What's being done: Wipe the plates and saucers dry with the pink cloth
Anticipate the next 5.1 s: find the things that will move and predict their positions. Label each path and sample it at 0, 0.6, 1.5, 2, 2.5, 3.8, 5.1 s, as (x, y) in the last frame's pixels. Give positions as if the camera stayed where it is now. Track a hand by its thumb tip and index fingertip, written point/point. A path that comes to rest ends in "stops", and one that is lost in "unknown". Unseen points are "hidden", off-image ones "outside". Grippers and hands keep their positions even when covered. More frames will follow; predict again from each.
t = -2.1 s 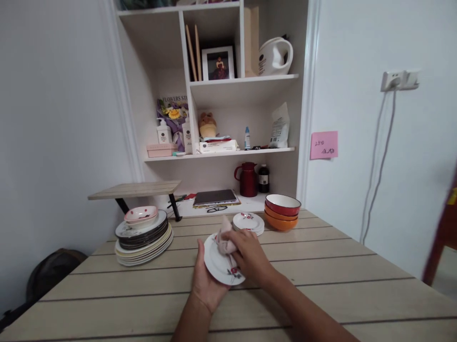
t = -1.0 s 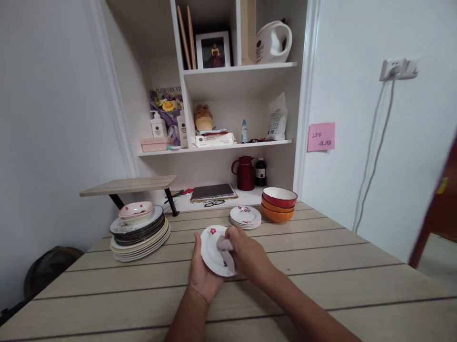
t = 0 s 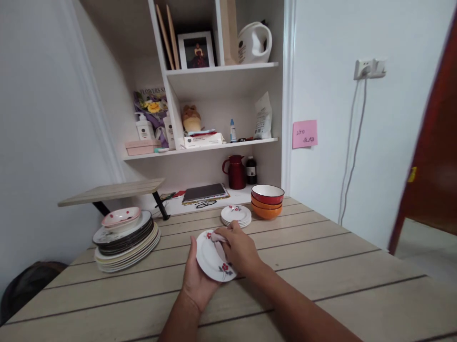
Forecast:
white saucer with red flowers: (216, 256) (217, 255) (204, 252) (208, 255) (215, 258) (222, 264) (221, 260)
pink cloth: (218, 245) (224, 242) (209, 253) (205, 247) (209, 252) (214, 243) (218, 240)
left hand: (201, 238)/(218, 232) (200, 238)/(219, 233) (192, 238)/(207, 235) (196, 238)/(211, 236) (203, 237)/(217, 234) (208, 240)/(223, 234) (207, 239)/(222, 234)
right hand: (223, 241)/(215, 235) (226, 239)/(220, 232) (214, 257)/(202, 245) (212, 253)/(206, 246) (211, 259)/(200, 245) (219, 247)/(209, 236) (220, 246)/(212, 234)

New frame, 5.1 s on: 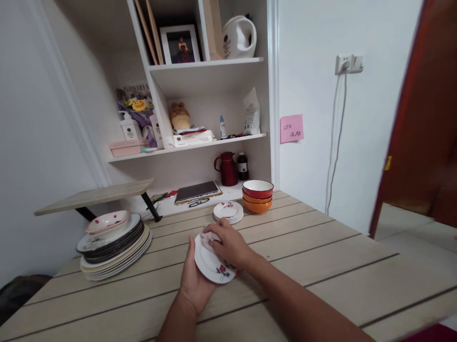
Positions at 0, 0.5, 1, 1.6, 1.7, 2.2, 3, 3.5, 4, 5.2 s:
white saucer with red flowers: (214, 258) (211, 264) (198, 252) (198, 252) (205, 258) (201, 254) (198, 253) (212, 259) (218, 261) (212, 266)
pink cloth: (210, 238) (202, 253) (199, 255) (202, 253) (200, 254) (208, 247) (201, 255) (211, 242) (211, 239) (203, 253)
left hand: (199, 239)/(214, 232) (199, 239)/(212, 235) (187, 238)/(202, 235) (186, 238)/(201, 234) (195, 238)/(209, 235) (186, 238)/(203, 232) (186, 238)/(202, 236) (197, 238)/(214, 234) (204, 239)/(220, 235) (199, 238)/(212, 238)
right hand: (212, 244)/(203, 234) (207, 255)/(194, 245) (205, 266)/(192, 254) (208, 262)/(195, 250) (206, 260)/(192, 250) (215, 254)/(202, 244) (208, 264)/(193, 254) (215, 247)/(208, 237) (214, 243)/(205, 233) (207, 259)/(195, 250)

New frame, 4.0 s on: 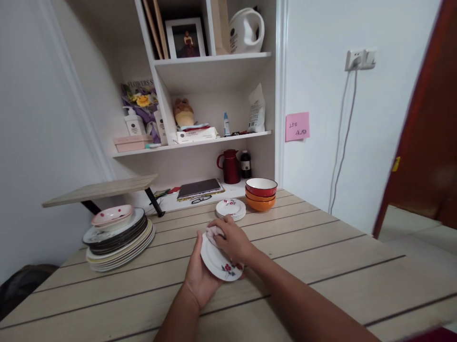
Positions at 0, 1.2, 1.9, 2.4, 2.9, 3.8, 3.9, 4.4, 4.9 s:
white saucer with red flowers: (221, 256) (215, 261) (209, 255) (220, 258) (224, 262) (214, 253) (207, 250) (212, 251) (220, 255)
pink cloth: (214, 235) (205, 248) (203, 250) (216, 234) (213, 233) (213, 237) (208, 243) (213, 238) (215, 235)
left hand: (208, 235)/(223, 231) (202, 233)/(215, 234) (199, 232)/(213, 235) (205, 233)/(222, 232) (211, 234)/(226, 232) (199, 232)/(214, 229) (195, 233)/(209, 230) (198, 232)/(214, 230) (206, 234)/(221, 232)
right hand: (217, 238)/(208, 229) (210, 254)/(198, 245) (209, 257)/(197, 246) (219, 239)/(212, 229) (217, 238)/(208, 228) (219, 243)/(209, 233) (216, 251)/(202, 241) (221, 244)/(210, 235) (220, 239)/(210, 230)

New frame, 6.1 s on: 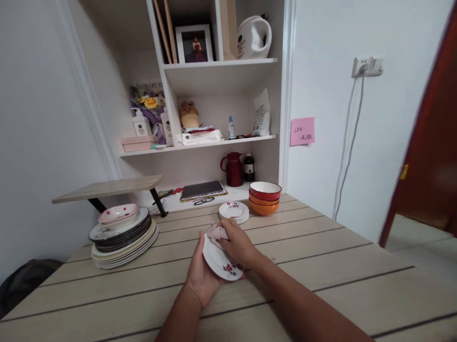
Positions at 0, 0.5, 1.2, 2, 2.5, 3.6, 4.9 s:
white saucer with red flowers: (222, 257) (215, 261) (209, 252) (216, 259) (207, 250) (221, 260) (215, 260)
pink cloth: (216, 235) (207, 249) (207, 249) (209, 245) (211, 244) (213, 238) (206, 251)
left hand: (209, 234)/(225, 234) (204, 234)/(218, 236) (199, 233)/(211, 234) (206, 234)/(219, 236) (196, 233)/(209, 232) (212, 234)/(224, 234) (207, 234)/(218, 239)
right hand: (223, 241)/(219, 233) (216, 256)/(206, 248) (216, 257)/(205, 249) (218, 254)/(207, 245) (221, 253)/(213, 245) (220, 246)/(211, 237) (214, 257)/(205, 248)

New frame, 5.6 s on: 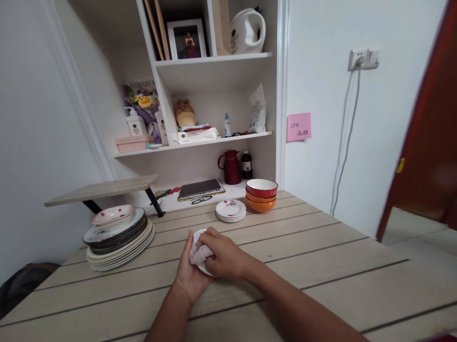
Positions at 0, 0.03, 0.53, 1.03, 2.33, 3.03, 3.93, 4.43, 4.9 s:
white saucer with red flowers: (206, 254) (207, 255) (204, 249) (212, 251) (208, 250) (206, 249) (208, 254) (199, 246) (215, 254)
pink cloth: (200, 254) (200, 254) (208, 249) (215, 237) (214, 238) (215, 242) (203, 249) (209, 246) (219, 232)
left hand: (200, 233)/(212, 236) (201, 233)/(213, 237) (193, 233)/(207, 232) (196, 232)/(213, 232) (192, 232)/(208, 229) (190, 233)/(207, 229) (197, 233)/(211, 234) (185, 233)/(200, 229) (199, 233)/(216, 229)
right hand: (210, 261)/(199, 250) (209, 261)/(198, 251) (217, 257)/(206, 246) (224, 242)/(217, 238) (222, 242)/(214, 239) (223, 250)/(214, 243) (212, 256)/(198, 250) (216, 254)/(208, 247) (222, 240)/(215, 232)

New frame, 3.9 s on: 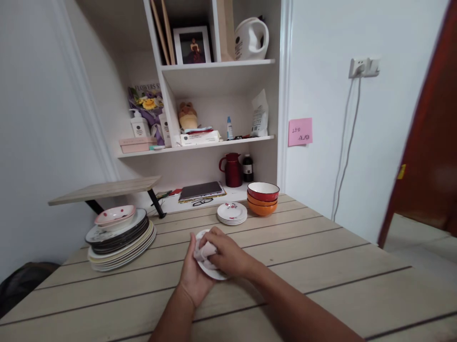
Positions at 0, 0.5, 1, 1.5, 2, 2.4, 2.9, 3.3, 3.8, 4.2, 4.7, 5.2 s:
white saucer with red flowers: (211, 256) (201, 248) (217, 256) (219, 257) (208, 253) (207, 249) (220, 259) (203, 249) (218, 254) (221, 256) (202, 253) (212, 256)
pink cloth: (206, 251) (211, 248) (221, 234) (214, 233) (205, 247) (214, 240) (217, 236) (206, 255) (221, 241) (208, 235) (212, 252) (219, 241)
left hand: (200, 234)/(214, 236) (188, 234)/(202, 231) (202, 235)/(218, 231) (206, 236)/(221, 235) (198, 235)/(213, 235) (196, 235)/(216, 230) (206, 235)/(222, 231) (192, 234)/(206, 231) (203, 235)/(218, 232) (207, 236)/(223, 232) (186, 237)/(204, 232) (194, 237)/(215, 233)
right hand: (215, 258)/(201, 251) (218, 256)/(210, 249) (224, 242)/(217, 234) (214, 235)/(213, 238) (205, 252)/(202, 249) (224, 246)/(210, 243) (226, 242)/(214, 234) (216, 262)/(200, 258) (228, 246)/(222, 240) (213, 243)/(201, 236) (224, 261)/(209, 262) (230, 248)/(215, 243)

